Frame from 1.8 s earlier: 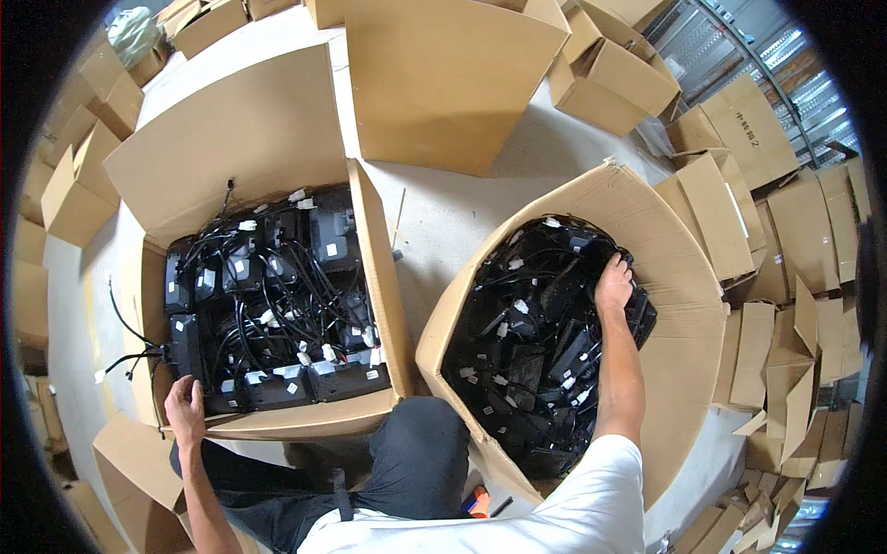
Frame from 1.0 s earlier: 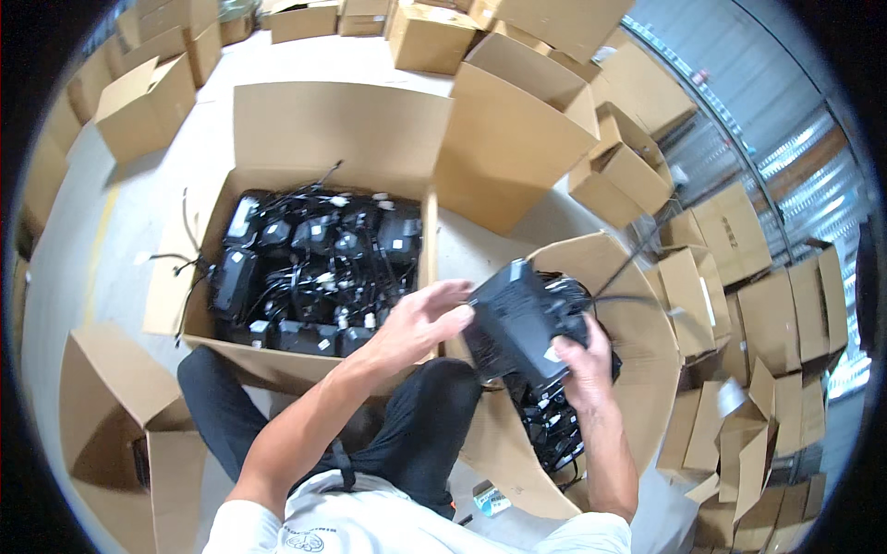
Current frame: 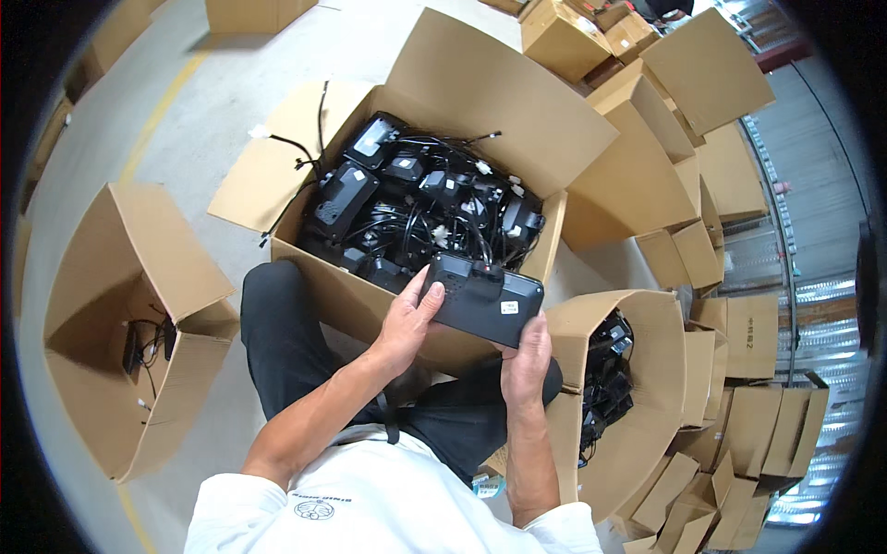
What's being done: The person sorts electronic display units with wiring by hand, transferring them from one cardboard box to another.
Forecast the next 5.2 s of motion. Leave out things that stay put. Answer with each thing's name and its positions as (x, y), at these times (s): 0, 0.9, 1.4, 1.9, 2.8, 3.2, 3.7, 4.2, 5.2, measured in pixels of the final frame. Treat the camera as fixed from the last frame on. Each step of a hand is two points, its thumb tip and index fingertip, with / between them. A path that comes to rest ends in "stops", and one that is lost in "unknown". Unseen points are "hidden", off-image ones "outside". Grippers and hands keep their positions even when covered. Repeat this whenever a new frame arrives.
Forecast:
black display unit with wiring: (481, 299) (459, 289) (499, 249) (428, 228) (387, 211) stops
film-wrapped black display unit: hidden hidden hidden hidden hidden hidden hidden (619, 398) (587, 326)
left hand: (440, 280)/(444, 266) (431, 284)/(421, 285) (482, 336)/(483, 295) (367, 164)/(391, 147) (355, 231)/(368, 210) (388, 256)/(383, 253) (376, 259)/(370, 257) (385, 255)/(378, 251) (552, 335)/(550, 316)
right hand: (533, 314)/(523, 298) (506, 305)/(500, 281) (558, 281)/(541, 255) (440, 233)/(427, 234) (471, 265)/(473, 255) (637, 372)/(639, 376) (606, 376)/(611, 373) (607, 391)/(614, 394) (575, 367)/(586, 349)

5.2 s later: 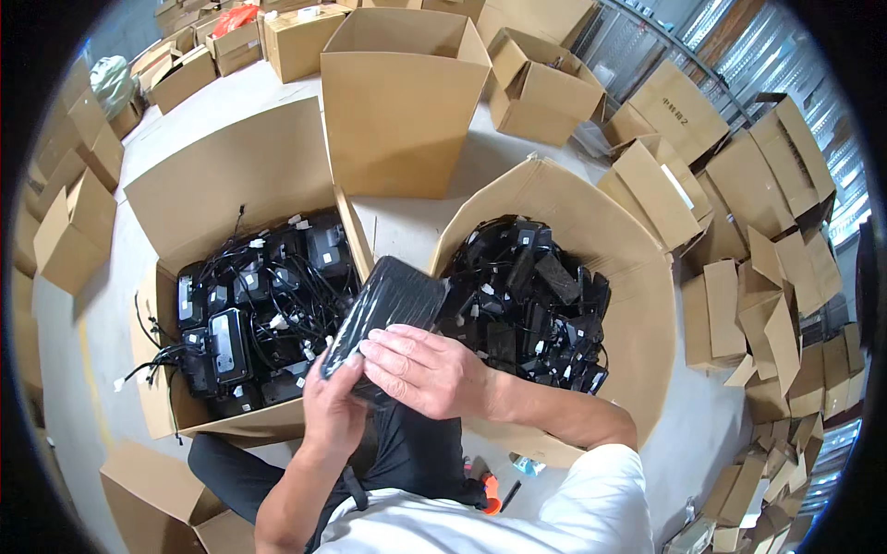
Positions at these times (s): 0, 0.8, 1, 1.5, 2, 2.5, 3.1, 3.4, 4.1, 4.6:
film-wrapped black display unit: (384, 321) (218, 380) (228, 377) (223, 380) (250, 358) (215, 385) (222, 407) (229, 388) (258, 402) (261, 332)
black display unit with bracket and label: hidden (554, 273) (564, 275) (562, 219) (300, 383) (246, 401) (247, 396) (263, 400) (296, 427) (278, 320)
left hand: (351, 364)/(351, 338) (196, 410)/(201, 392) (206, 406)/(212, 385) (201, 416)/(205, 392) (213, 389)/(234, 369) (213, 428)/(228, 395) (238, 442)/(245, 397) (216, 432)/(250, 391) (248, 443)/(251, 388) (195, 341)/(194, 333)
right hand: (401, 373)/(384, 355) (547, 296)/(569, 276) (553, 290)/(567, 284) (557, 252)/(558, 244) (335, 374)/(324, 317) (269, 360)/(275, 318) (287, 469)/(265, 459) (269, 369)/(278, 335) (308, 435)/(311, 372) (285, 332)/(290, 323)

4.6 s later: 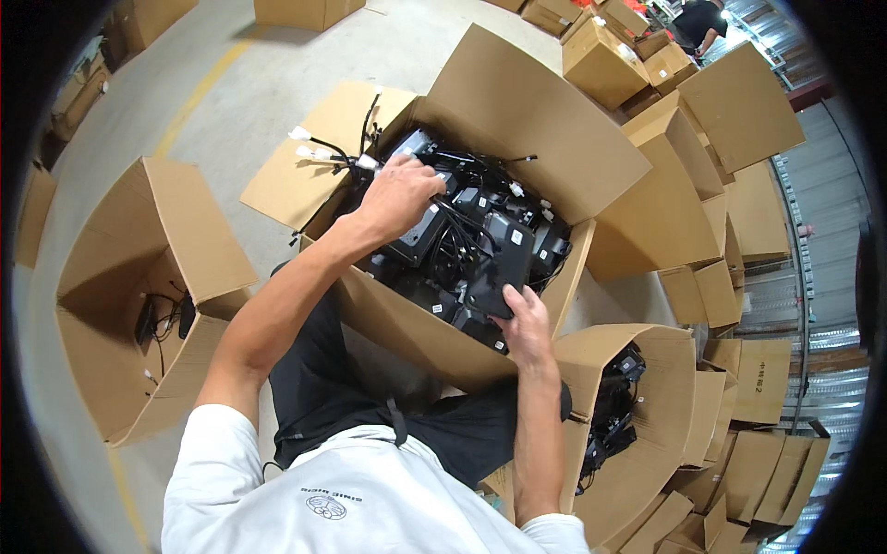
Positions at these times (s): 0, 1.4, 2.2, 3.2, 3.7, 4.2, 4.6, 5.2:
film-wrapped black display unit: (492, 260) (423, 229) (456, 242) (456, 242) hidden hidden hidden hidden
black display unit with bracket and label: (506, 266) (433, 236) (464, 244) stops
black display unit pair with cables: hidden hidden (602, 446) (643, 432) (578, 355) (496, 315) (487, 357) (470, 325)
left hand: (425, 198)/(433, 193) (381, 252)/(406, 218) (394, 249)/(392, 241) (402, 246)/(399, 236) (532, 326)/(552, 321) (454, 291)/(458, 277) (468, 317)/(479, 307) (438, 283)/(455, 297)
right hand: (512, 283)/(506, 275) (434, 237)/(449, 255) (580, 411)/(586, 413) (653, 435)/(674, 434) (625, 370)/(644, 328) (528, 350)/(549, 320) (500, 367)/(487, 289) (532, 361)/(555, 332)

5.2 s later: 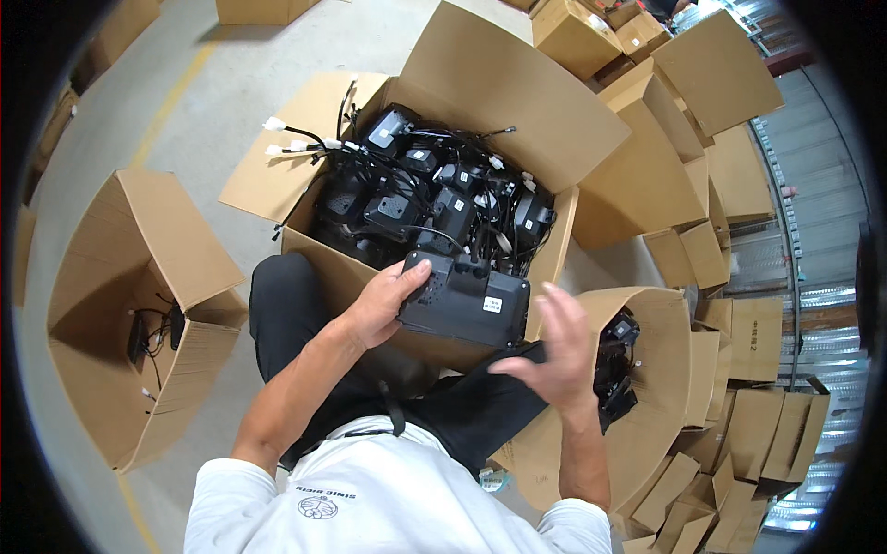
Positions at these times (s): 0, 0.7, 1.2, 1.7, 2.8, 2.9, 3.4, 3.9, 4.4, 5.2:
black display unit pair with cables: (464, 301) (481, 277) (481, 280) (559, 204) (480, 283) (493, 273) (490, 262) (496, 239) (502, 254) (502, 254)
left hand: (429, 260)/(446, 273) (440, 246)/(452, 252) (446, 221)/(464, 245) (475, 239)/(470, 230) (534, 189)/(535, 200) (537, 172)/(540, 182) (456, 251)/(462, 235) (442, 247)/(455, 228) (455, 327)/(437, 307) (432, 329)/(432, 308)
right hand: (531, 330)/(553, 299) (557, 295)/(527, 267) (530, 276)/(540, 247) (597, 229)/(581, 218) (495, 287)/(477, 290) (502, 275)/(488, 275) (501, 251)/(493, 250) (492, 247)/(498, 258) (583, 263)/(585, 259) (555, 361)/(570, 367)

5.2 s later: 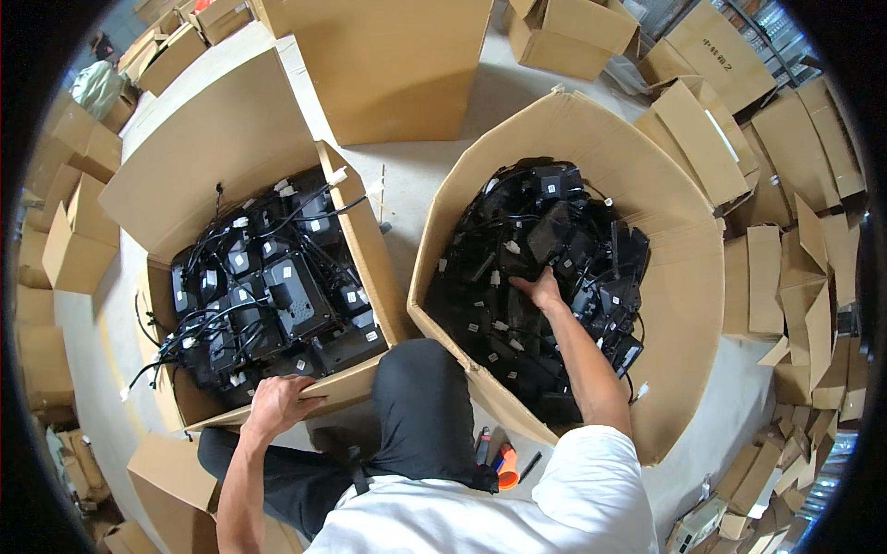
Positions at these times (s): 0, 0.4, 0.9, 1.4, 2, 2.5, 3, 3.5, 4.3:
film-wrapped black display unit: hidden hidden (558, 259) (523, 309) (291, 421) (225, 412) (252, 387) (206, 385) (204, 380)
black display unit with bracket and label: hidden hidden hidden hidden hidden (615, 313) (544, 316) (289, 317) (226, 406)
left hand: (320, 405)/(310, 384) (337, 398)/(325, 381) (333, 394)/(322, 373) (328, 396)/(316, 373) (297, 370)/(395, 360) (219, 421)/(231, 400) (239, 398)/(252, 374) (186, 394)/(208, 367) (219, 414)/(227, 377)
right hand: (513, 279)/(541, 264) (533, 272)/(533, 263) (583, 268)/(574, 291) (614, 189)/(588, 222) unknown

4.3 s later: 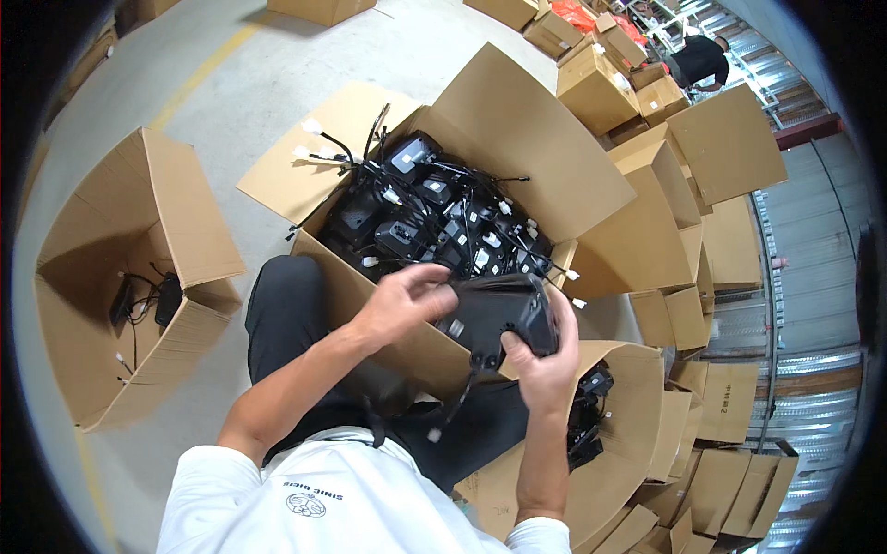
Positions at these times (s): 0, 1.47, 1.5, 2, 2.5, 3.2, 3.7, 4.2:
film-wrapped black display unit: (499, 285) (482, 272) (498, 266) (505, 299) (498, 301) (492, 297) hidden hidden
black display unit with bracket and label: (496, 319) (462, 303) (477, 294) (517, 305) (509, 305) (505, 306) (525, 315) (525, 315)
film-wrapped black display unit: hidden hidden hidden hidden hidden (538, 490) (538, 490) (516, 492)
left hand: (448, 301)/(444, 278) (423, 380)/(438, 363) (429, 373)/(437, 358) (492, 269)/(507, 263) (460, 297)/(465, 292) (445, 303)/(467, 287) (455, 308)/(465, 293) (459, 310)/(462, 296)
right hand: (497, 333)/(540, 291) (490, 352)/(519, 318) (515, 338)/(533, 311) (517, 308)/(511, 310) (514, 314)/(518, 322) (483, 318)/(477, 322) (573, 474)/(571, 479) (531, 490)/(523, 500)

